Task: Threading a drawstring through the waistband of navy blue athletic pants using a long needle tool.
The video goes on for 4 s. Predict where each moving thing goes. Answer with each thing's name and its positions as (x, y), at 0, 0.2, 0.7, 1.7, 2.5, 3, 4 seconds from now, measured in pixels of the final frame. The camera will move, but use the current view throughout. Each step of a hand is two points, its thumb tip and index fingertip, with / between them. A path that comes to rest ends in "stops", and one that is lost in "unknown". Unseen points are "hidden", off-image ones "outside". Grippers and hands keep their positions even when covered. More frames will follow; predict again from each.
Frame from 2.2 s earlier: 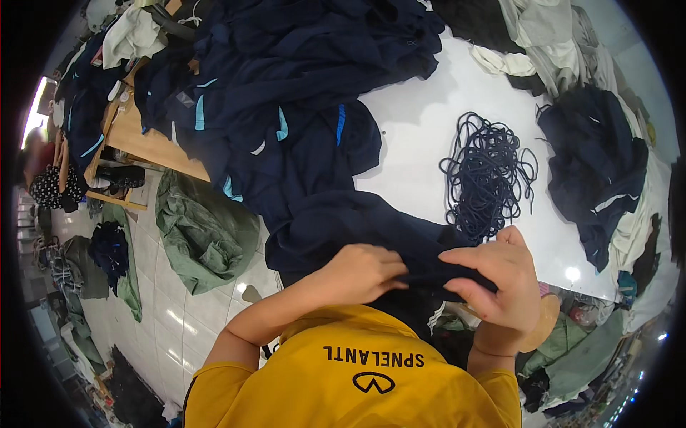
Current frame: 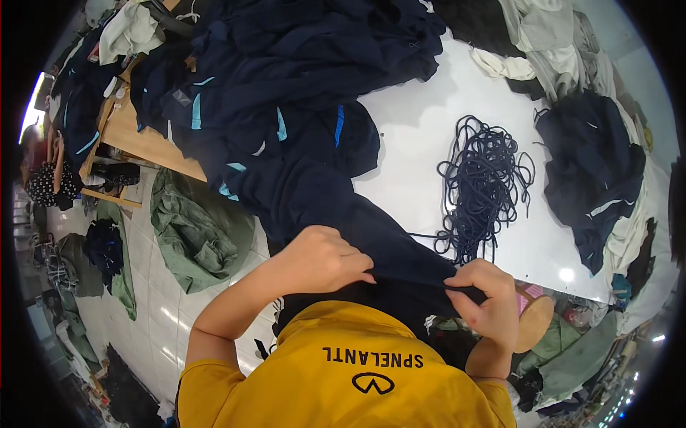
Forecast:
navy athletic pants with teal trim: (348, 219) (336, 213) (352, 211) (344, 218) (374, 234) (338, 201) (348, 225)
left hand: (368, 280)/(361, 267) (378, 283)/(380, 270) (269, 204)/(277, 192) (413, 282)/(410, 271) (344, 221)/(349, 221) (427, 228)/(429, 217) (407, 288)/(408, 277)
right hand: (450, 291)/(451, 282) (416, 295)/(422, 262) (446, 261)/(453, 212) (442, 305)/(435, 280) (437, 283)/(438, 225) (469, 255)/(467, 232) (412, 305)/(409, 233)

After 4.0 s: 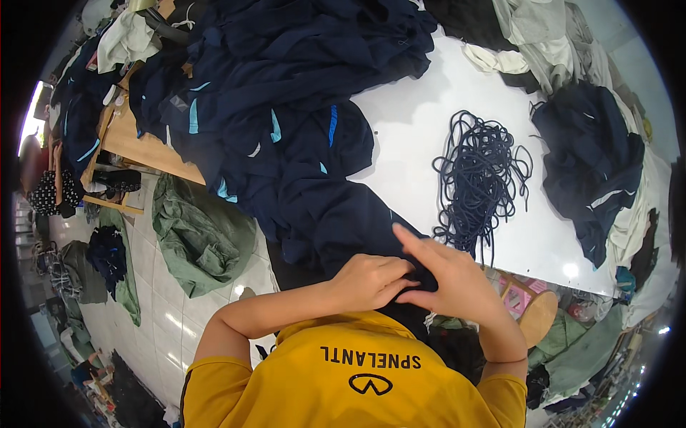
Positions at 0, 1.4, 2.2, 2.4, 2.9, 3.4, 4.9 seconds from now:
navy athletic pants with teal trim: (343, 223) (365, 226) (355, 225) (351, 220) (387, 246) (373, 227) (366, 219)
long metal threading needle: hidden hidden hidden hidden (398, 228) (325, 217) (314, 185)
left hand: (404, 284)/(404, 274) (378, 287)/(381, 274) (405, 302)/(385, 289) (410, 281)/(394, 276) (376, 233)/(380, 199) (340, 219)/(352, 222) (265, 162)/(273, 165)
right hand: (408, 301)/(403, 228) (460, 279)/(460, 267) (431, 303)/(429, 280) (410, 290)/(418, 267) (428, 240)/(439, 250) (410, 241)/(415, 210) (381, 237)/(373, 228)

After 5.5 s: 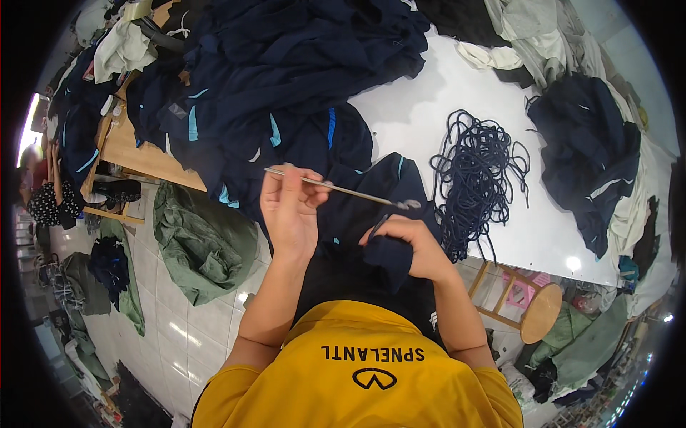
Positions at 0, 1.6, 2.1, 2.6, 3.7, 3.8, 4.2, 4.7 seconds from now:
navy athletic pants with teal trim: (370, 219) (270, 189) (499, 55) (585, 151) stops
long metal threading needle: (341, 189) hidden (168, 251) (264, 204) hidden hidden hidden (338, 250)
navy drawstring: hidden hidden hidden hidden (486, 209) (500, 188) (643, 203) (405, 226)
left hand: (282, 169)/(293, 175) (169, 165)/(164, 144) (167, 255)/(166, 199) (278, 201)/(292, 181) (300, 220)/(314, 208) (305, 221)/(321, 206) (306, 216)/(323, 206) (326, 190)/(346, 192)
right hand: (380, 250)/(376, 239) (396, 264)/(359, 90) (615, 106)/(622, 90) (539, 171)/(537, 169) (491, 210)/(492, 206) (502, 184)/(503, 184) unknown

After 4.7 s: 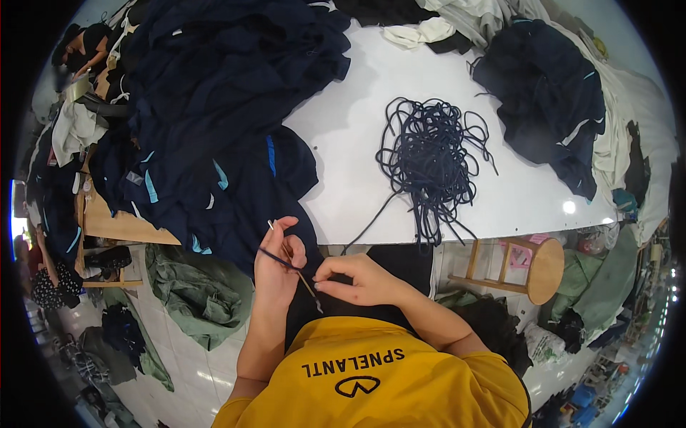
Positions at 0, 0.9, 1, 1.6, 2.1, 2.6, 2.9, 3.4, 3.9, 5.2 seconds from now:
navy athletic pants with blue stripe: (273, 187) (273, 187) (273, 187) (273, 187) (273, 187) (273, 187) (273, 187) (269, 201) (259, 265) (312, 218)
long metal threading needle: (300, 275) (352, 251) (355, 249) (285, 229) (294, 234) (296, 242) (300, 257) (425, 159) (334, 204) (394, 207)
navy drawstring: (359, 235) (376, 221) (367, 232) (375, 214) (374, 215) (377, 213) (376, 241) (387, 225) (388, 228) hidden
left hand: (273, 222)/(294, 218) (341, 251)/(341, 249) (312, 228)/(318, 211) (228, 223)/(240, 197) (239, 225)/(252, 200) (248, 226)/(265, 205) (255, 232)/(276, 220) (324, 274)/(319, 235) (282, 391)/(282, 380) (258, 217)/(268, 205)
right hand: (322, 294)/(322, 285) (384, 216)/(371, 216) (429, 200)/(414, 215) (351, 233)/(350, 250) (356, 227)/(352, 253) (352, 234)/(349, 251) (394, 195)/(402, 170) (426, 192)/(416, 193) (331, 270)/(329, 234) (387, 228)/(387, 217)

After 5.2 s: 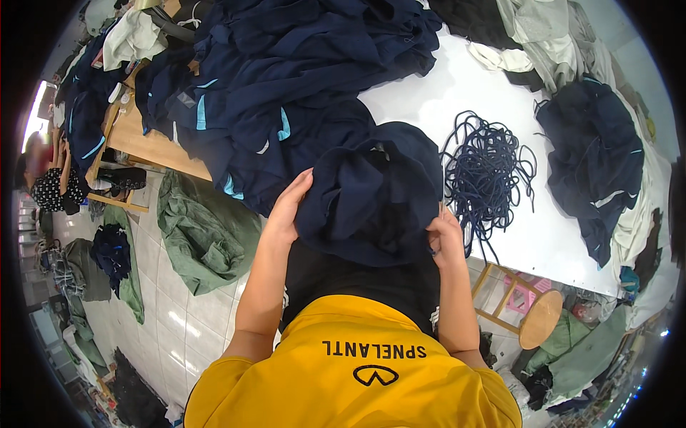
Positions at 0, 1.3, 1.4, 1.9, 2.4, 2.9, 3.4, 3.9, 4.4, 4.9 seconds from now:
navy athletic pants with blue stripe: (364, 193) (372, 190) (374, 190) (298, 163) (328, 177) (332, 176) (334, 176) (332, 176) (335, 187) (338, 189)
long metal threading needle: (441, 209) (437, 189) (438, 187) (502, 200) (588, 311) (421, 241) (415, 246) (406, 242) (398, 260) (405, 259)
left hand: (309, 175)/(321, 167) (372, 214)/(366, 207) (361, 201)/(357, 196) (222, 132)/(254, 121) (265, 144)/(293, 132) (367, 202)/(364, 212) (360, 215)/(364, 224) (358, 217)/(360, 224) (366, 262)/(366, 252) (378, 262)/(370, 254)
right hand: (427, 227)/(432, 215) (438, 231)/(424, 213) (435, 228)/(421, 214) (508, 197)/(502, 191) (606, 314)/(612, 307) (456, 247)/(445, 236) (455, 258)/(442, 247) (447, 255)/(436, 247) (384, 267)/(383, 206) (391, 264)/(419, 254)

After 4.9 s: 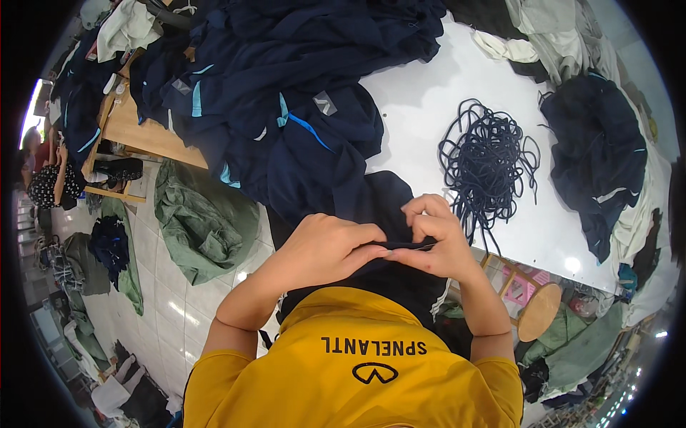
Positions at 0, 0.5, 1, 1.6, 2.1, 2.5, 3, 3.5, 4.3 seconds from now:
navy athletic pants with blue stripe: (338, 177) (347, 182) (351, 188) (341, 180) (346, 181) (347, 180) (359, 178) (366, 188) (365, 198)
long metal threading needle: (407, 249) (436, 239) hidden hidden hidden hidden hidden hidden hidden
left hand: (380, 253)/(371, 244) (384, 259)/(377, 238) (387, 261)/(384, 236) (384, 256)/(384, 239) (366, 246)/(363, 233) (363, 256)/(359, 245) (345, 206)/(346, 197) (337, 193)/(347, 191) (363, 257)/(357, 252)
right hand: (393, 254)/(421, 245) (428, 223)/(448, 217) (459, 242)/(475, 247) (392, 263)/(397, 228) (439, 232)/(458, 236) (424, 228)/(440, 236) (439, 198)/(433, 205) (408, 261)/(428, 194) (478, 223)/(477, 226)

